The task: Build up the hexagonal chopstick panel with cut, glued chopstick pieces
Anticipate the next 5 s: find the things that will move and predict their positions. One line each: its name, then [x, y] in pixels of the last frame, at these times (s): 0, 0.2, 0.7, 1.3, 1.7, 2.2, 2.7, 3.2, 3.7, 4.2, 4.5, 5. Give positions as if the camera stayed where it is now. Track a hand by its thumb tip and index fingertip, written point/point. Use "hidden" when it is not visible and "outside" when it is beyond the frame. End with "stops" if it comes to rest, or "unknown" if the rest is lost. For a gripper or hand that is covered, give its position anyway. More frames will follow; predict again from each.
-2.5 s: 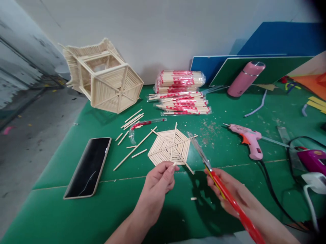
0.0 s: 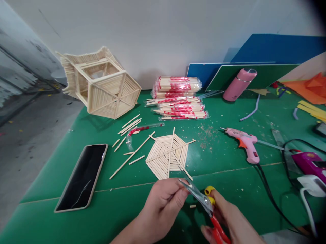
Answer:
scissors with red and yellow handles: hidden [209, 205] [209, 205] [207, 201] [208, 198] [209, 204] [207, 199] [209, 202] [208, 197] [210, 199] [212, 201] [241, 178]
short cut chopstick piece: [185, 189] [186, 189] [189, 192] [188, 188] [188, 179] [188, 191] [189, 186] [190, 189] [192, 182] [192, 183] [194, 183] [201, 185]
left hand: [189, 189]/[196, 202] [190, 189]/[198, 200] [191, 194]/[192, 205] [191, 190]/[195, 197] [191, 182]/[196, 191] [192, 192]/[192, 203] [193, 187]/[192, 200] [193, 187]/[191, 196] [193, 184]/[201, 192] [193, 184]/[199, 192] [196, 184]/[202, 194] [202, 185]/[204, 199]

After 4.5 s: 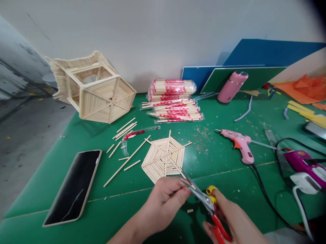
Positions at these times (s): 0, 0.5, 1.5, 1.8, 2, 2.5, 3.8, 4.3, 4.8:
scissors with red and yellow handles: [209, 205] [236, 180] [217, 152] stops
short cut chopstick piece: [190, 188] [197, 190] [139, 167] [137, 163] [150, 171] [172, 178] [187, 178] [186, 177] [191, 168]
left hand: [191, 189]/[198, 198] [197, 189]/[201, 204] [139, 171]/[141, 162] [136, 167]/[136, 162] [151, 173]/[151, 170] [169, 181]/[174, 179] unknown
right hand: [206, 225]/[203, 204] [225, 183]/[229, 190] [227, 181]/[227, 188] [228, 195]/[227, 180] [186, 200]/[184, 192] [211, 196]/[205, 189] [194, 187]/[192, 185] [193, 186]/[191, 186] [195, 176]/[193, 174]

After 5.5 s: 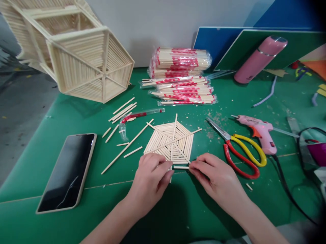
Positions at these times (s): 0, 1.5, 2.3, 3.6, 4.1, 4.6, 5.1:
short cut chopstick piece: [181, 167] [181, 163] [178, 163] [184, 164] [183, 164] [185, 177] [196, 187]
left hand: [170, 171]/[174, 167] [174, 173]/[176, 166] [173, 173]/[175, 171] [176, 168]/[178, 168] [176, 168]/[177, 169] [178, 180]/[183, 180] [191, 195]/[197, 193]
right hand: [194, 169]/[189, 169] [194, 166]/[189, 166] [190, 163]/[186, 166] [194, 167]/[191, 163] [194, 166]/[191, 165] [196, 179]/[190, 178] [231, 166]/[225, 156]

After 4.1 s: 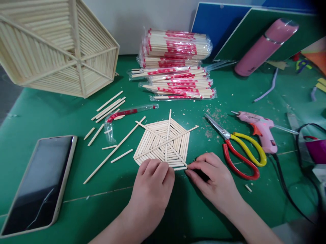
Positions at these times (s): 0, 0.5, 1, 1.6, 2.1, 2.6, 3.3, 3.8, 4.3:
scissors with red and yellow handles: [230, 139] [230, 139] [230, 139] [231, 148] [224, 152] [218, 166] [207, 192] [208, 196] [209, 198]
short cut chopstick piece: [180, 169] [182, 185] [194, 199] [137, 177] [118, 178] [155, 177] [174, 183] [177, 185] [181, 191]
left hand: [171, 174]/[173, 175] [174, 190]/[180, 189] [189, 209]/[196, 206] [142, 183]/[146, 176] [120, 181]/[123, 182] [155, 180]/[161, 178] [173, 188]/[181, 190] [176, 190]/[187, 192] [179, 196]/[190, 201]
right hand: [192, 170]/[188, 169] [195, 187]/[187, 186] [233, 171]/[226, 159] [267, 152]/[259, 143] [244, 160]/[242, 159] unknown

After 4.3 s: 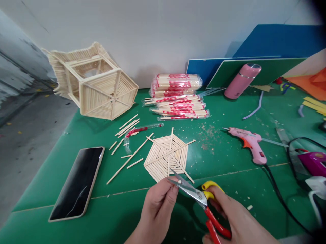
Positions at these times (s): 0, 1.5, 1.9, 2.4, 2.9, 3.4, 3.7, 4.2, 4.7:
scissors with red and yellow handles: [205, 201] [207, 208] [208, 210] [209, 211] [208, 212] [209, 217] [211, 215] [211, 214] [213, 214]
short cut chopstick piece: [178, 184] [181, 192] [183, 199] [183, 198] [183, 202] [183, 205] [185, 203] [187, 199] [190, 198]
left hand: [176, 187]/[184, 191] [181, 198]/[192, 197] [183, 201]/[188, 211] [183, 200]/[187, 212] [184, 204]/[184, 217] [182, 206]/[189, 224] [185, 208]/[189, 225] [188, 201]/[195, 211] [188, 203]/[201, 213]
right hand: [205, 219]/[201, 199] [207, 237]/[200, 201] [214, 240]/[206, 204] [211, 240]/[204, 203] outside/[207, 209] [214, 243]/[207, 214] [216, 243]/[209, 212] [214, 242]/[207, 209] [214, 240]/[206, 208]

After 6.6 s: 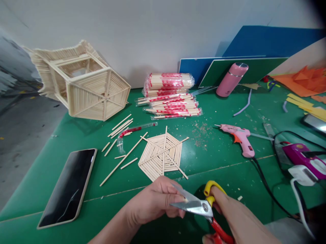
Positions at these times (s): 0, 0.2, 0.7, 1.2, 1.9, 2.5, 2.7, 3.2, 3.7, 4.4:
scissors with red and yellow handles: [208, 209] [208, 209] [206, 212] [220, 154] [218, 152] [218, 151] [218, 151] [210, 178] [203, 187] [202, 188]
short cut chopstick piece: [185, 201] [184, 199] [185, 207] [184, 192] [189, 187] [182, 177] [180, 174] [173, 166] [173, 171] [173, 171]
left hand: [188, 201]/[189, 218] [188, 199]/[190, 213] [188, 208]/[189, 224] [187, 192]/[192, 200] [188, 186]/[190, 196] [183, 178]/[184, 187] [182, 174]/[184, 182] [172, 167]/[176, 169] [172, 172]/[176, 175] [171, 174]/[178, 176]
right hand: [208, 234]/[204, 196] [207, 230]/[204, 201] [206, 227]/[205, 215] [226, 167]/[231, 155] [196, 189]/[188, 184] [231, 164]/[229, 155] [233, 161]/[230, 157] [222, 197]/[211, 171] [211, 214]/[201, 188] [210, 214]/[203, 180]

